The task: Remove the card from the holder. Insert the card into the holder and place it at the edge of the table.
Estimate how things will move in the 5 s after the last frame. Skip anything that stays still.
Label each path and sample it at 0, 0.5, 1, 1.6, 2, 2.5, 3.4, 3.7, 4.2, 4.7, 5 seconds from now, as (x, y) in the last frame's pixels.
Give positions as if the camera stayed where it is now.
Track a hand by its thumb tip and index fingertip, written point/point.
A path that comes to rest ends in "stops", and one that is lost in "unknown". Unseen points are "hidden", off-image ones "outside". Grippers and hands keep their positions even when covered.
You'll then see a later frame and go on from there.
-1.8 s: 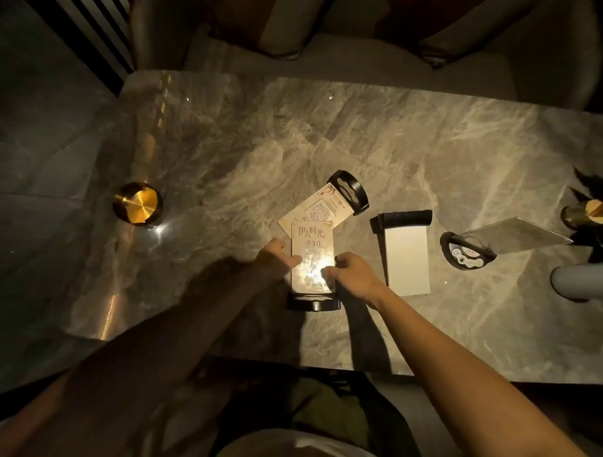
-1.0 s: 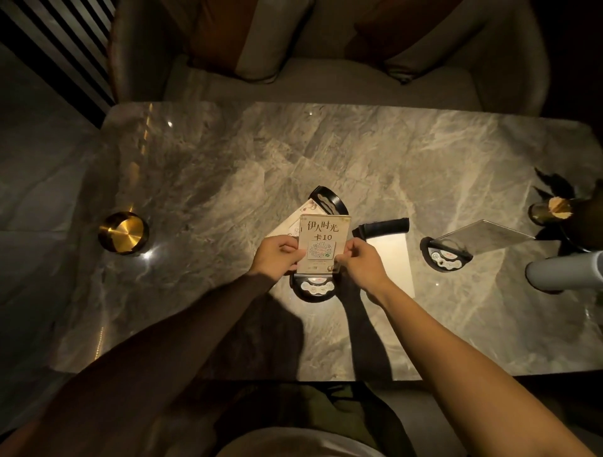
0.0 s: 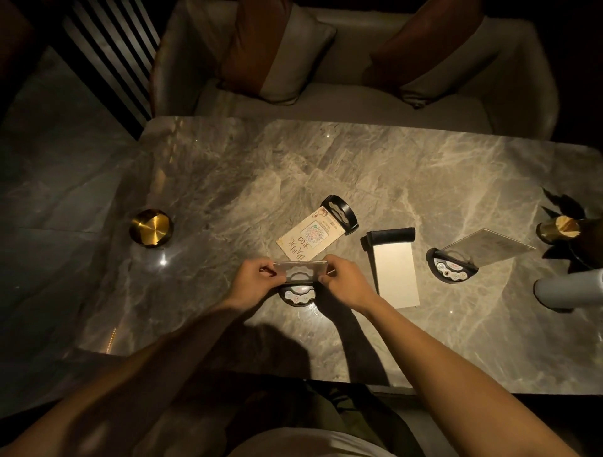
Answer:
table sign holder with card 02: (394, 267) (394, 267) (394, 265) (393, 265) (399, 237) (400, 232) stops
table sign holder with card 09: (316, 232) (316, 232) (316, 232) (316, 232) (316, 232) (316, 232) (320, 229) (316, 231) (320, 230) (326, 196) (315, 213)
left hand: (281, 283)/(278, 276) (310, 315)/(303, 316) (392, 280)/(377, 275) (379, 278)/(374, 266) (384, 237)/(385, 236) (385, 209)/(390, 221) (316, 206)/(316, 216) (306, 216)/(299, 227) (301, 234)/(299, 236) (317, 204)/(312, 191) (313, 203)/(316, 198)
right hand: (321, 274)/(319, 277) (345, 274)/(342, 262) (410, 283)/(414, 270) (421, 281)/(418, 268) (427, 237)/(417, 240) (420, 228)/(418, 233) (339, 241)/(343, 245) (323, 242)/(322, 246) (326, 237)/(331, 230) (335, 193)/(329, 184) (314, 191)/(319, 194)

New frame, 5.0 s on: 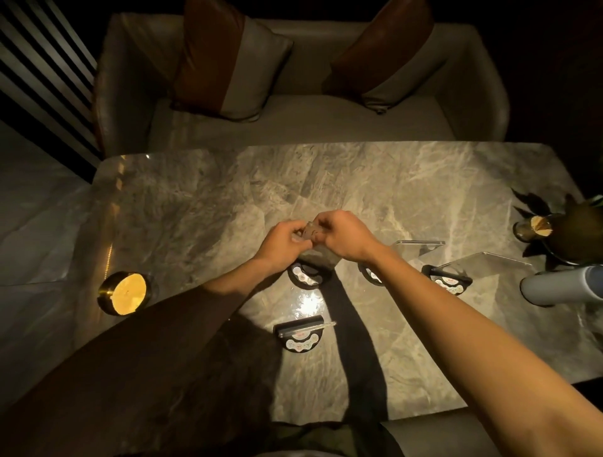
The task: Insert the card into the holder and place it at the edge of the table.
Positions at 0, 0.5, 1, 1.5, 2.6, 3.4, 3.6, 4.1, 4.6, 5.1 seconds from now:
table sign holder with card 03: (470, 269) (470, 269) (470, 269) (470, 269) (473, 266) (565, 129) (588, 106) (571, 115) (553, 136) (551, 137)
left hand: (310, 245)/(314, 240) (308, 255)/(305, 253) (337, 237)/(326, 215) (477, 263)/(473, 234) (479, 250)/(477, 253) (592, 105)/(583, 109) outside (590, 100)/(582, 100) (569, 120)/(569, 118) (570, 124)/(560, 122)
right hand: (312, 236)/(317, 237) (336, 258)/(335, 259) (358, 254)/(353, 242) (494, 259)/(493, 240) (510, 260)/(505, 261) outside outside outside (598, 121)/(590, 115) (593, 131)/(586, 131)

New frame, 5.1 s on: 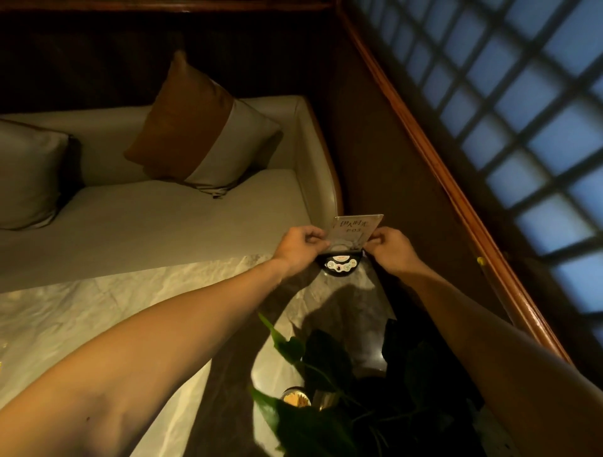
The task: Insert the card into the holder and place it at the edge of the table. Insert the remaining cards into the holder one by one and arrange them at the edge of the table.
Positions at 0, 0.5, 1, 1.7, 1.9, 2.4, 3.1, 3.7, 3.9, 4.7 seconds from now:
table sign holder with card 02: outside outside outside outside outside (96, 415) (269, 256) (293, 252) (294, 251) (317, 235)
left hand: (327, 244)/(323, 238) (208, 304)/(207, 287) outside outside outside outside (226, 254)/(226, 246) (266, 245)/(263, 239) (260, 250)/(258, 240) outside
right hand: (370, 245)/(363, 245) (260, 264)/(257, 267) outside outside outside (36, 451)/outside (277, 243)/(273, 238) (310, 238)/(303, 239) (304, 246)/(300, 238) outside/(16, 345)

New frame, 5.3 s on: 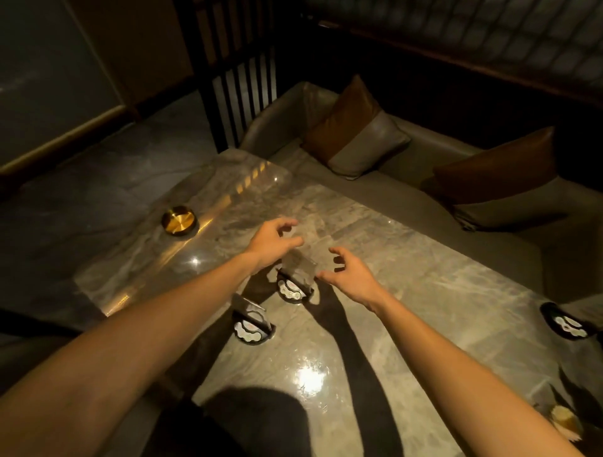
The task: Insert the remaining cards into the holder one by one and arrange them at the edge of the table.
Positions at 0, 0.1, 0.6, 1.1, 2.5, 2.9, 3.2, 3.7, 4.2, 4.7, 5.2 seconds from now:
table sign holder with card 10: (252, 320) (252, 320) (252, 320) (252, 320) (252, 320) (252, 320) (252, 320) (252, 320) (256, 312) (334, 292) (459, 256)
table sign holder with card 09: (296, 276) (296, 276) (295, 276) (374, 273) (529, 281) stops
left hand: (305, 242)/(299, 225) (294, 249)/(290, 232) (291, 257)/(288, 250) (380, 253)/(379, 249) (542, 262)/(536, 250) (489, 245)/(479, 236) (394, 233)/(387, 223) (240, 265)/(249, 256) (237, 300)/(240, 297) (328, 271)/(332, 270) (457, 238)/(461, 238)
right hand: (318, 275)/(330, 250) (306, 277)/(316, 255) (315, 269)/(309, 267) (406, 267)/(398, 263) (579, 281)/(580, 268) (517, 248)/(527, 229) (403, 254)/(412, 228) (279, 315)/(277, 279) (270, 313)/(263, 307) (361, 289)/(356, 284) (497, 251)/(499, 249)

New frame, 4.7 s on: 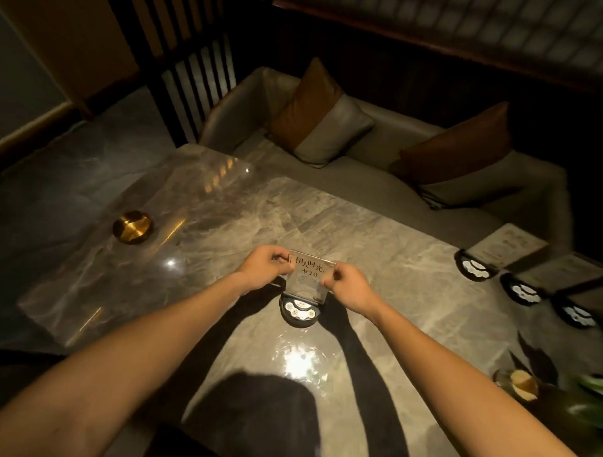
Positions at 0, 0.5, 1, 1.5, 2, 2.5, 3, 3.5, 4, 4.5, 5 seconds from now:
table sign holder with card 10: (306, 286) (425, 241) (458, 233) (455, 234) (458, 235) (474, 240) (473, 239) (476, 237) (474, 233) (475, 225) (475, 225)
left hand: (297, 267)/(300, 266) (423, 223)/(427, 222) (459, 216)/(461, 216) (457, 216)/(457, 217) (481, 223)/(479, 217) (497, 229)/(489, 229) (495, 227)/(491, 227) (497, 226)/(493, 225) (501, 229)/(495, 216) (593, 272)/(596, 258) (589, 270)/(587, 267)
right hand: (332, 282)/(326, 277) (461, 233)/(463, 230) (498, 220)/(499, 227) (493, 222)/(490, 227) (534, 248)/(527, 244) (547, 249)/(537, 247) (552, 252)/(546, 248) (551, 250)/(541, 244) (547, 249)/(541, 234) outside outside

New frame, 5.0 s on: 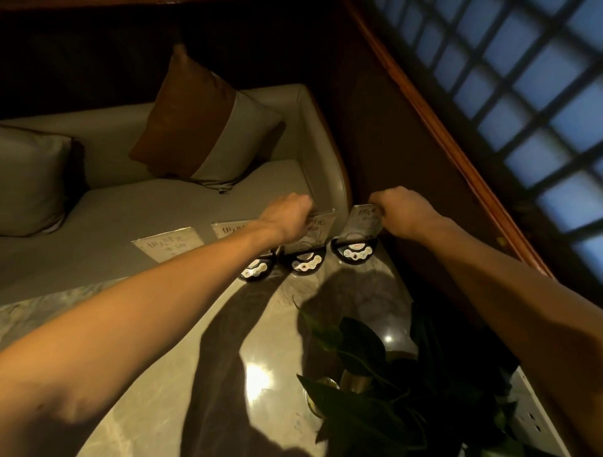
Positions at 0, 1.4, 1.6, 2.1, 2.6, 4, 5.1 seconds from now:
table sign holder with card 09: (242, 240) (242, 240) (242, 240) (242, 240) (242, 240) (262, 245) (262, 243)
left hand: (310, 222)/(310, 217) (321, 220)/(322, 219) (321, 220)/(322, 218) (320, 217)/(324, 211) (320, 218)/(321, 206) (267, 228)/(262, 218) (268, 227)/(264, 228)
right hand: (381, 213)/(373, 210) (380, 210)/(371, 208) (381, 211)/(371, 208) (380, 215)/(372, 213) (380, 218)/(371, 198) (325, 222)/(320, 216) (321, 213)/(315, 213)

